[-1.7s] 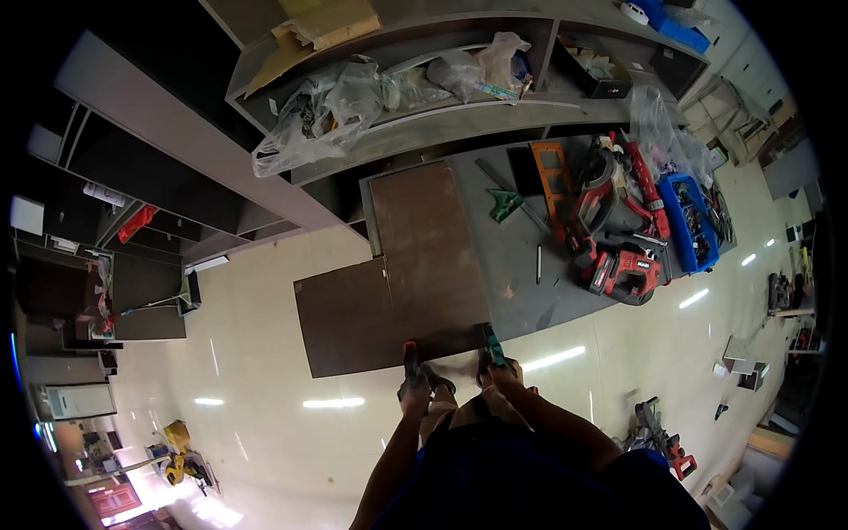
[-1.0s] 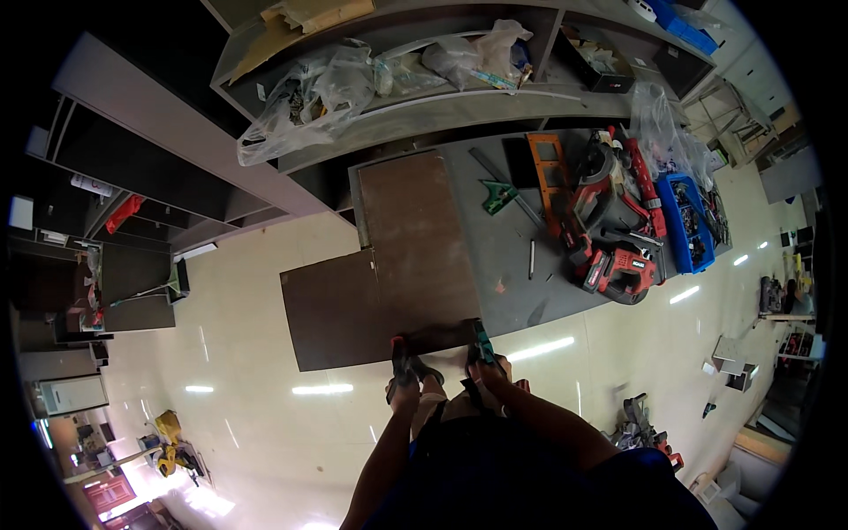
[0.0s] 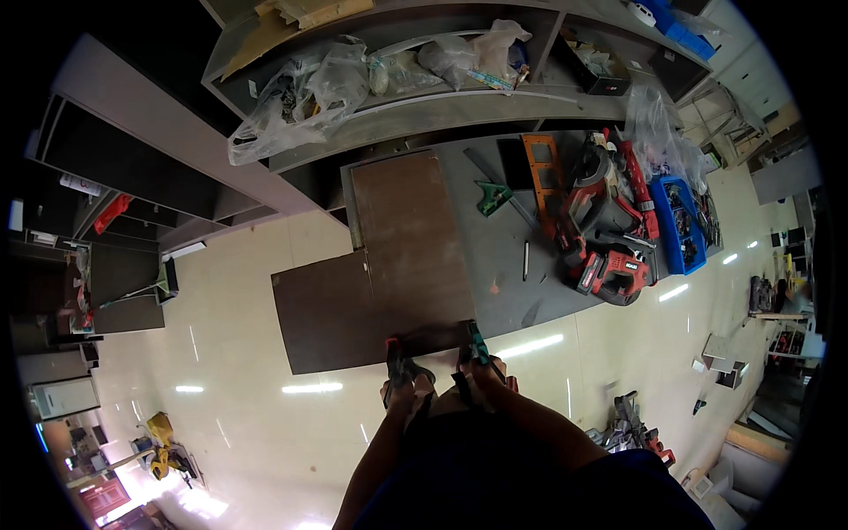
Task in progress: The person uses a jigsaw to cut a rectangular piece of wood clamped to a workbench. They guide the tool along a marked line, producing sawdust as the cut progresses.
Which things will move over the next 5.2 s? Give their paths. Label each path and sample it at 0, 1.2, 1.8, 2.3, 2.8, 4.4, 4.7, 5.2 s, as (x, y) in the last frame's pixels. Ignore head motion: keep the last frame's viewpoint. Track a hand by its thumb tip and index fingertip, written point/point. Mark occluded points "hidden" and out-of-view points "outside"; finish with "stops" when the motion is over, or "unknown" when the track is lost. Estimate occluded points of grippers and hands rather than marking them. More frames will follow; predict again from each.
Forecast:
left hand: (406, 373)/(408, 385) (418, 379)/(409, 384) (436, 355)/(433, 360) (391, 453)/(390, 449) (347, 451)/(351, 448) (468, 394)/(468, 388) (473, 387)/(472, 382) (489, 374)/(486, 369)
right hand: (472, 352)/(478, 363) (478, 360)/(482, 367) (496, 345)/(499, 347) (529, 417)/(531, 423) (476, 414)/(476, 414) (600, 285)/(599, 304) (595, 285)/(597, 309) (610, 289)/(608, 288)

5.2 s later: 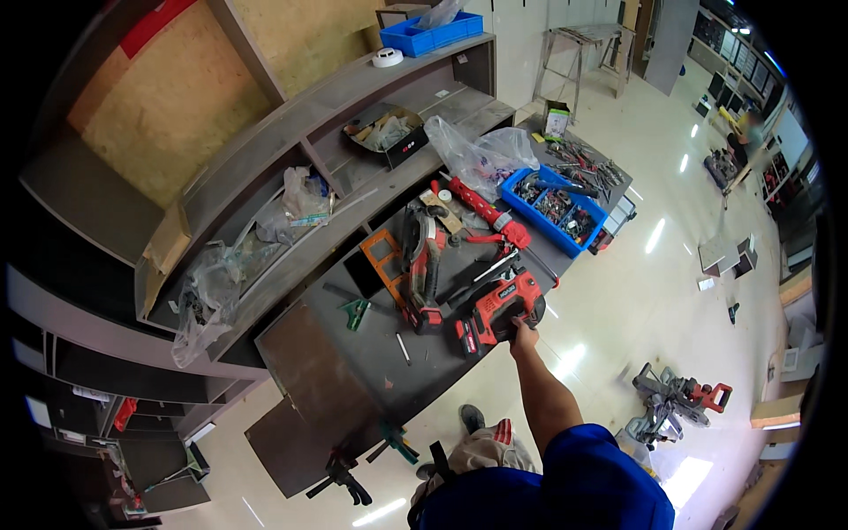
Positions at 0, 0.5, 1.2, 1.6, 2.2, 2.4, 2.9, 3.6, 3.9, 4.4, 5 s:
red and black cordless jigsaw: (501, 306) (501, 302) (508, 422) outside outside outside outside outside outside outside (196, 512)
left hand: (407, 453)/(411, 448) (411, 442)/(416, 438) (403, 478)/(410, 467) outside outside outside outside outside outside outside (254, 524)/(247, 511)
right hand: (518, 314)/(521, 312) (515, 310)/(513, 303) (571, 425)/(552, 392) outside outside outside outside outside outside outside/(236, 529) outside/(224, 528)

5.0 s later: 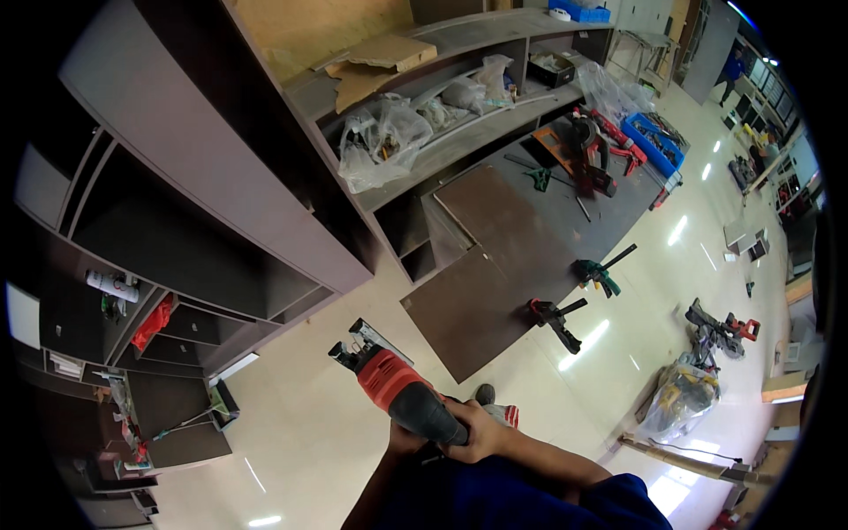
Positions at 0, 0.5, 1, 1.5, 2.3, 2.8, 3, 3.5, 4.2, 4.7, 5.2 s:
red and black cordless jigsaw: (401, 391) (378, 387) (339, 363) (321, 376) (392, 347) (445, 395) (407, 384) (349, 286) (362, 273) (376, 256) (396, 260)
left hand: (442, 421)/(433, 398) (413, 414)/(414, 397) (340, 359)/(340, 349) (321, 369)/(325, 364) (384, 367)/(383, 369) (425, 400)/(427, 396) (368, 400)/(381, 385) (334, 309)/(344, 303) (345, 282)/(348, 275) (351, 264)/(363, 259) (371, 256)/(383, 256)
right hand: (443, 444)/(430, 422) (393, 449)/(385, 410) (330, 441)/(326, 415) (318, 451)/(319, 431) (361, 402)/(378, 371) (411, 426)/(416, 408) (374, 404)/(388, 391) (289, 331)/(320, 298) (511, 364)/(523, 366) (509, 340)/(515, 344) (509, 339)/(511, 341)

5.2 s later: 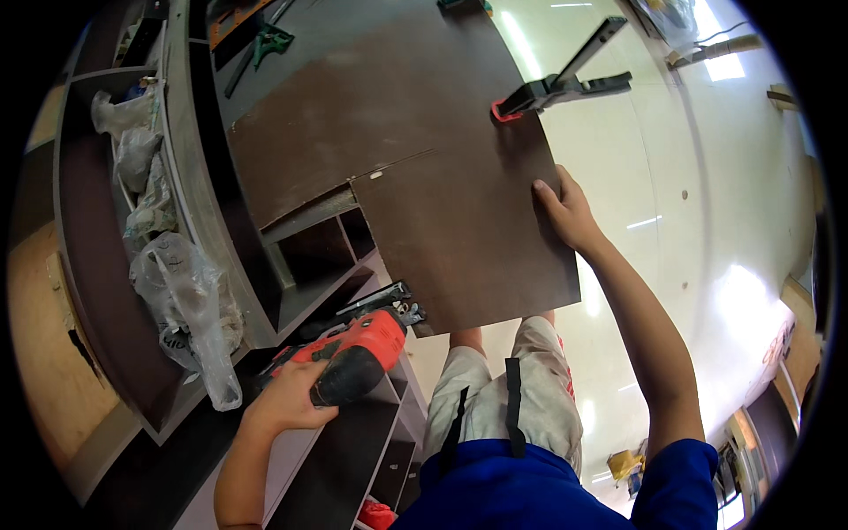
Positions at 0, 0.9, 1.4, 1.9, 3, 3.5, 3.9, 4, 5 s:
left hand: (335, 405)/(337, 378) (327, 394)/(329, 379) (322, 392)/(326, 373) (323, 393)/(334, 369) (319, 386)/(330, 364) stops

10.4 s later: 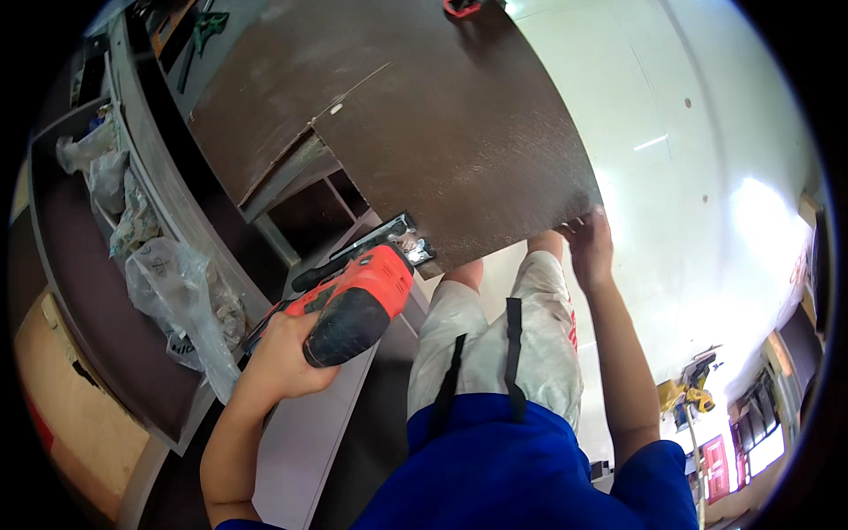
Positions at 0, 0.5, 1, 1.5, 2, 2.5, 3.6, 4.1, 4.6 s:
right hand: (595, 205)/(575, 192) (461, 303)/(450, 288) (359, 332)/(373, 288) (330, 328)/(342, 285) (333, 324)/(345, 280) (334, 328)/(350, 278) (341, 328)/(355, 276) (345, 327)/(359, 274) (347, 326)/(362, 273)

